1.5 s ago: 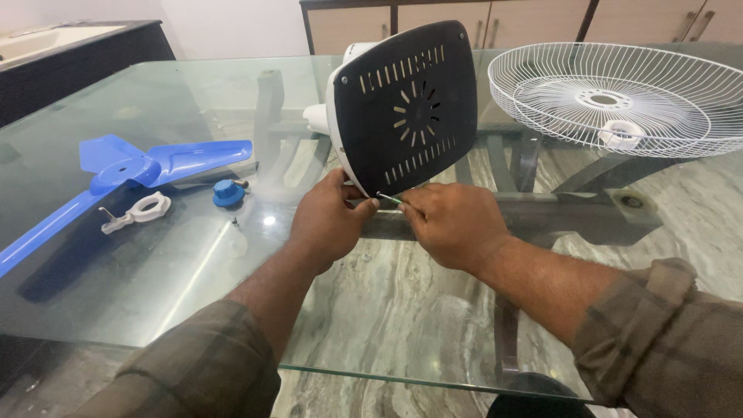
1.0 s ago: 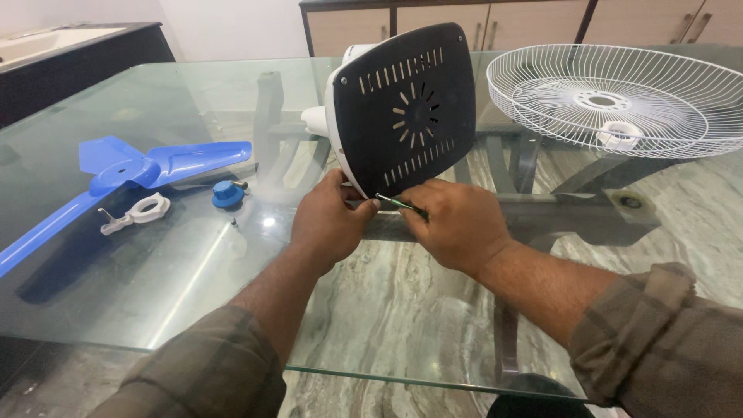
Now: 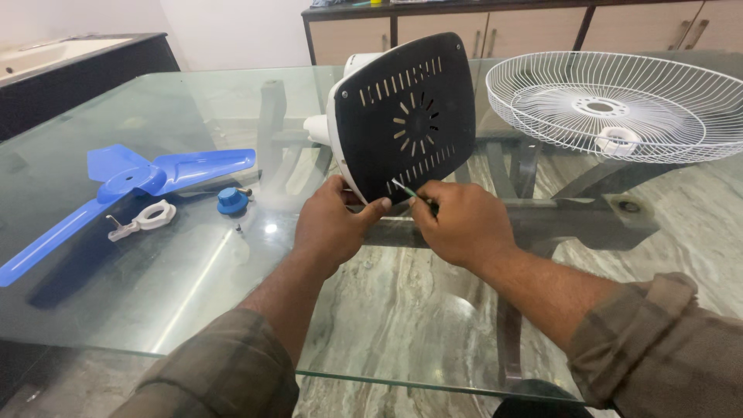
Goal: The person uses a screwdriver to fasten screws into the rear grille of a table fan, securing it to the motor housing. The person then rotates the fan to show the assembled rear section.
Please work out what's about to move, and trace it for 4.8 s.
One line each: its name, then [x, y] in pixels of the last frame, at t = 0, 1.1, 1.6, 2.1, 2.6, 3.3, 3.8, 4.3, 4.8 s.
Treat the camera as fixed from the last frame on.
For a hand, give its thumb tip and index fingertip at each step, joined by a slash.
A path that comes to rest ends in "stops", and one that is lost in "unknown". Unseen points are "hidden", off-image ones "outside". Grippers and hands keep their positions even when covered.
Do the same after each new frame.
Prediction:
white fan stand with black base plate: [402, 120] [381, 128] stops
small green screwdriver: [418, 196] [482, 157] [426, 205] [420, 201] [423, 204] [451, 181] [511, 162] [495, 161] [494, 162]
small metal screw: [239, 229] [239, 229] [239, 229] hidden hidden hidden [470, 174] [459, 179] [462, 182]
left hand: [384, 206]/[361, 197] [322, 199]/[278, 141] [335, 194]/[290, 161] [247, 223]/[243, 215] [321, 215]/[317, 215] [360, 175]/[337, 150] [335, 184]/[289, 166] [333, 186]/[305, 168] [336, 189]/[305, 169]
right hand: [418, 203]/[423, 208] [452, 162]/[477, 189] [415, 208]/[447, 223] [412, 212]/[442, 227] [403, 221]/[419, 199] [437, 188]/[444, 186] [465, 182]/[471, 179] [459, 186]/[464, 188] [460, 188]/[468, 192]

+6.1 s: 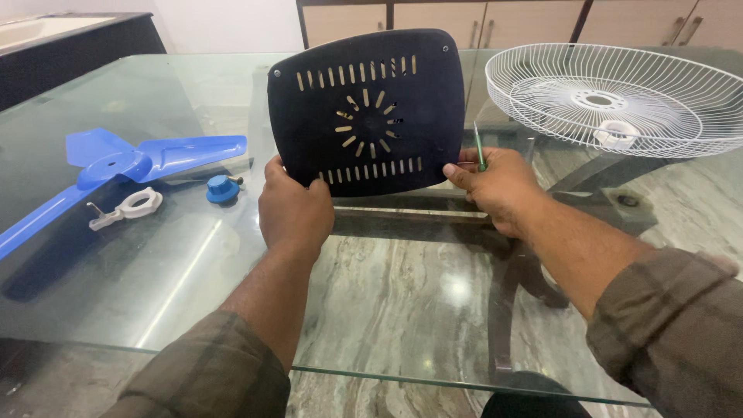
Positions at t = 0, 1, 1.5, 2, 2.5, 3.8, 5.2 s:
white fan stand with black base plate: [366, 115] [363, 117] [366, 116] [371, 118] [372, 116] [374, 121] [387, 123]
small green screwdriver: [479, 151] [475, 176] [476, 169] [480, 167] [472, 163] [468, 163] [473, 167]
small metal screw: hidden [441, 154] [446, 152] [450, 155] [452, 154] [452, 158] [460, 164]
left hand: [317, 179]/[285, 159] [349, 177]/[306, 178] [356, 181]/[321, 166] [356, 184]/[326, 165] [350, 182]/[327, 164] [350, 187]/[329, 170] [357, 198]/[342, 172]
right hand: [445, 169]/[453, 161] [481, 180]/[481, 172] [476, 171]/[475, 167] [479, 172]/[477, 165] [476, 168]/[476, 170] [480, 165]/[471, 164] [491, 181]/[478, 168]

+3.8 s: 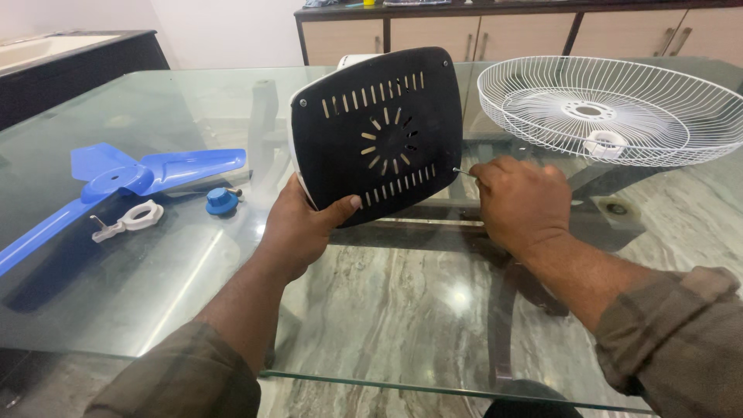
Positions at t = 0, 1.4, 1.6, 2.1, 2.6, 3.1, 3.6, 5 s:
white fan stand with black base plate: [378, 135] [392, 137] [390, 136] [385, 135] [383, 135] [383, 137] [385, 137] [403, 142]
small green screwdriver: [471, 175] [476, 179] [476, 177] [479, 174] [477, 174] [476, 176] [474, 179] [512, 157]
left hand: [355, 200]/[335, 182] [362, 210]/[348, 184] [365, 211]/[350, 181] [359, 207]/[335, 187] [360, 206]/[343, 188] [358, 213]/[356, 201] [361, 220]/[358, 210] [360, 213]/[352, 175]
right hand: [483, 177]/[474, 176] [495, 193]/[481, 180] [489, 189]/[485, 179] [482, 179]/[486, 177] [480, 177]/[482, 177] [478, 177]/[481, 179] [476, 178]/[481, 180] [469, 172]/[491, 159]

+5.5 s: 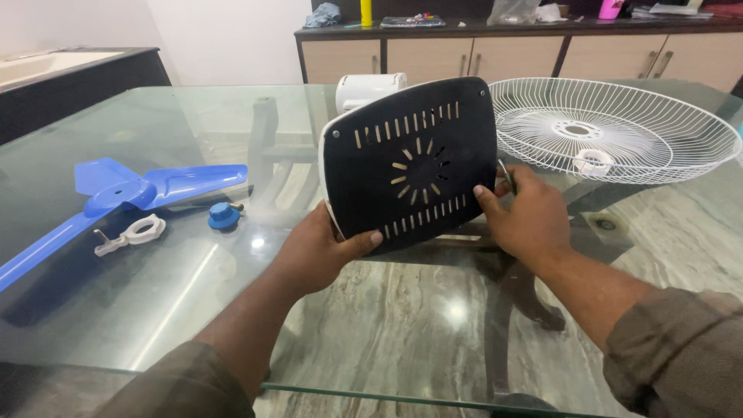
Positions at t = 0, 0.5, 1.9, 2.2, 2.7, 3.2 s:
white fan stand with black base plate: [410, 163] [485, 169] [475, 150] [478, 150] [480, 148] [504, 142]
small green screwdriver: [507, 178] [544, 188] [632, 160] [650, 151] [539, 192] [532, 198]
left hand: [382, 235]/[365, 206] [490, 285]/[478, 239] [373, 219]/[341, 191] [375, 221]/[344, 193] [366, 220]/[334, 187] [346, 227]/[340, 209]
right hand: [478, 191]/[499, 178] [489, 217]/[554, 154] [633, 172]/[639, 173] [624, 147]/[638, 152] [500, 196]/[533, 175] [510, 198]/[558, 187]

